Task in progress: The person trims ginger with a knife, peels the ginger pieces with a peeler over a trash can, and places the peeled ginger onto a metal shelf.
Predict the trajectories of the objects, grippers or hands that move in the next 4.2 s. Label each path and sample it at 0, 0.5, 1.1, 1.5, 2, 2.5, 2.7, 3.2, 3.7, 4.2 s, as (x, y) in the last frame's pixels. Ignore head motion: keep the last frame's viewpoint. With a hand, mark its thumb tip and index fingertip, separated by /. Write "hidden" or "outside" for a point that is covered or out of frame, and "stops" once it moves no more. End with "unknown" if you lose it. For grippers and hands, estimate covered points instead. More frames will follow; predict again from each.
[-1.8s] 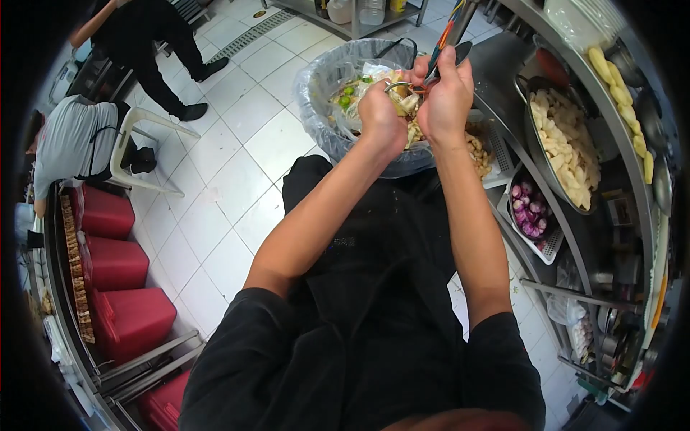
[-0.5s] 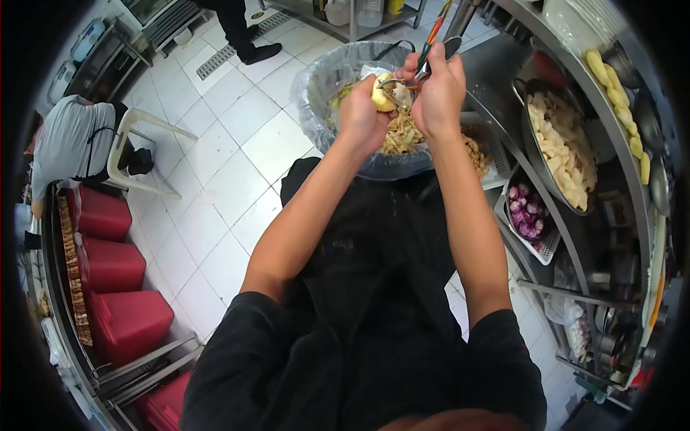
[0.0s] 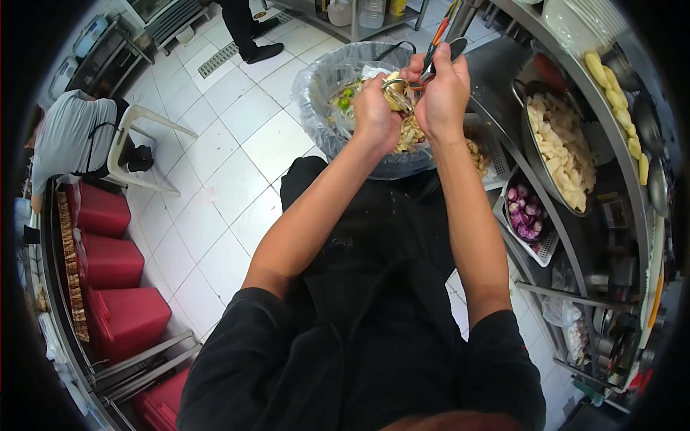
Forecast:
small peeled ginger piece: (395, 93) (399, 101) (380, 97) (392, 95) (397, 108) (385, 101) (386, 100) (395, 104) (382, 99) (389, 98)
black-handled peeler on a cord: (424, 75) (424, 74) (428, 71) (422, 80) (426, 80) (436, 59) (425, 76) (425, 71) (429, 73) (419, 80)
left hand: (379, 75)/(402, 72) (390, 83)/(407, 79) (373, 82)/(386, 86) (385, 81)/(398, 80) (389, 88)/(402, 88) (378, 88)/(390, 95) (375, 79)/(391, 86) (376, 74)/(393, 87) (376, 81)/(391, 89) (379, 82)/(391, 80)
right hand: (445, 45)/(435, 50) (443, 45)/(437, 51) (446, 42)/(438, 48) (439, 50)/(432, 54) (442, 49)/(435, 56) (447, 32)/(444, 40) (439, 42)/(431, 46) (437, 42)/(432, 48) (449, 43)/(440, 49) (438, 49)/(429, 53)

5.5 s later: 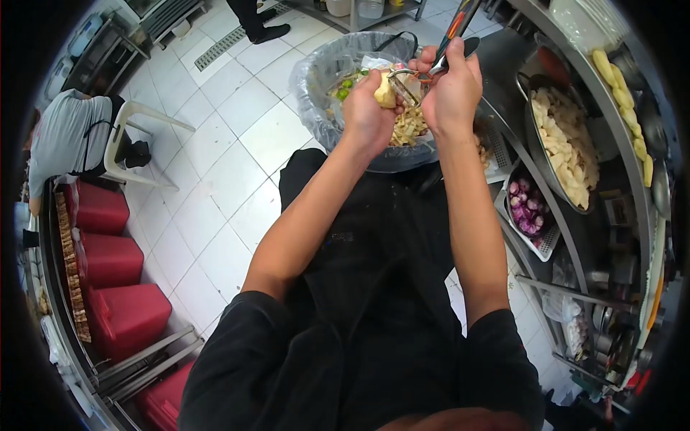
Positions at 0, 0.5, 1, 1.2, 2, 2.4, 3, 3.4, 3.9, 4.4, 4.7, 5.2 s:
small peeled ginger piece: (385, 91) (388, 90) (396, 101) (396, 102) (382, 93) (387, 90) (385, 97) (378, 100) (380, 98) (387, 100) stops
black-handled peeler on a cord: (430, 71) (423, 72) (426, 71) (427, 70) (420, 72) (419, 72) (416, 75) (421, 38) (431, 74) (423, 76) (430, 63) (432, 68)
left hand: (374, 69)/(392, 70) (367, 73)/(387, 66) (384, 84)/(397, 78) (385, 84)/(395, 81) (373, 73)/(393, 68) (374, 73)/(393, 67) (380, 78)/(392, 70) (370, 84)/(379, 85) (373, 83)/(388, 83) (381, 86)/(400, 76) (383, 91)/(398, 88) (398, 103)/(399, 97)
right hand: (459, 40)/(446, 44) (451, 41)/(437, 47) (447, 42)/(438, 48) (447, 41)/(438, 46) (447, 40)/(436, 44) (445, 40)/(435, 47) (438, 43)/(430, 50) (434, 21)/(431, 30) (457, 44)/(446, 50) (447, 45)/(436, 49) (448, 41)/(441, 45) (461, 36)/(449, 40)

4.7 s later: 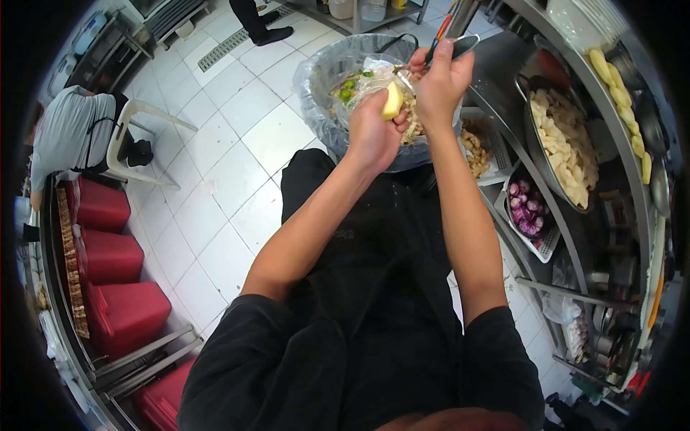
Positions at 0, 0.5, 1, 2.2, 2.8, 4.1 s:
small peeled ginger piece: (392, 101) (390, 98) (394, 104) (397, 86) (414, 99) (642, 141)
black-handled peeler on a cord: (430, 62) (433, 68) (426, 72) (457, 56) (488, 39) (495, 12)
left hand: (385, 91)/(400, 88) (399, 102)/(400, 96) (405, 107)/(395, 102) (404, 91)/(404, 90) (414, 72)/(426, 80) (538, 111)/(536, 85)
right hand: (448, 42)/(441, 46) (461, 36)/(448, 41) (453, 35)/(440, 40) (482, 29)/(469, 34) (512, 39)/(498, 36) (652, 151)/(650, 153)

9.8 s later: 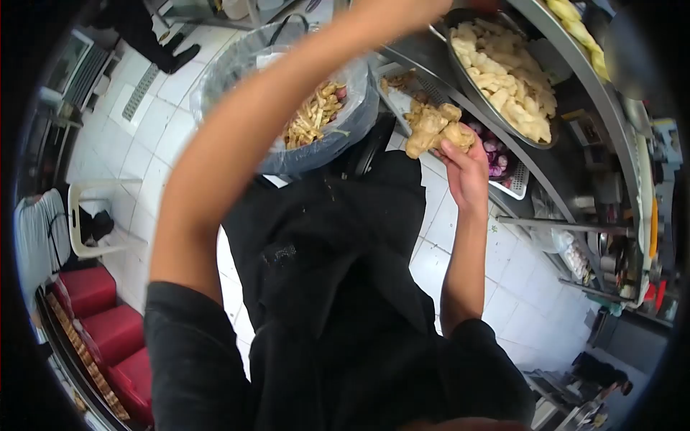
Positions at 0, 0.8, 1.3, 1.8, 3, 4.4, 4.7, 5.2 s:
large unpeeled ginger root: (429, 127) (374, 138) (361, 108) (508, 55) (449, 81) (359, 121) (348, 127) (314, 149)
round unpeeled ginger chunk: (459, 137) (432, 129) (448, 117) (509, 166) (617, 102) (632, 124) stops
small unpeeled ginger knob: (448, 112) (389, 95) (366, 66) (525, 9) (499, 49) (448, 127) hidden hidden
left hand: outside (359, 78)/(376, 123) (328, 54)/(360, 67) (508, 18)/(513, 33) (454, 22)/(476, 43) (349, 74)/(381, 95) (340, 95)/(381, 100) (304, 119)/(330, 121)
right hand: (447, 140)/(454, 123) (454, 103)/(427, 109) (488, 118)/(459, 102) (545, 181)/(536, 161) (624, 90)/(623, 109) (471, 120)/(438, 107) (445, 139)/(442, 138) (423, 154)/(424, 158)

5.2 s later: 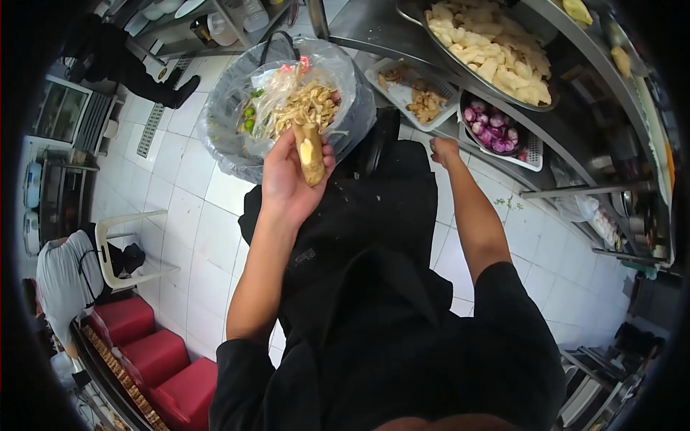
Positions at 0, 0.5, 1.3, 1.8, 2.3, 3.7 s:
black-handled peeler on a cord: hidden hidden (297, 3) (326, 35) (345, 20) outside
large unpeeled ginger root: (309, 153) (310, 144) (259, 191) (234, 165) (264, 148) (237, 121)
left hand: (294, 128)/(318, 125) (286, 119)/(308, 108) (231, 174)/(250, 158) (208, 147)/(232, 126) (227, 113)/(269, 90) (207, 109)/(230, 97)
right hand: (431, 141)/(433, 145) (421, 94)/(412, 103) (281, 3)/(290, 4) (303, 19)/outside (358, 35)/(347, 11) outside

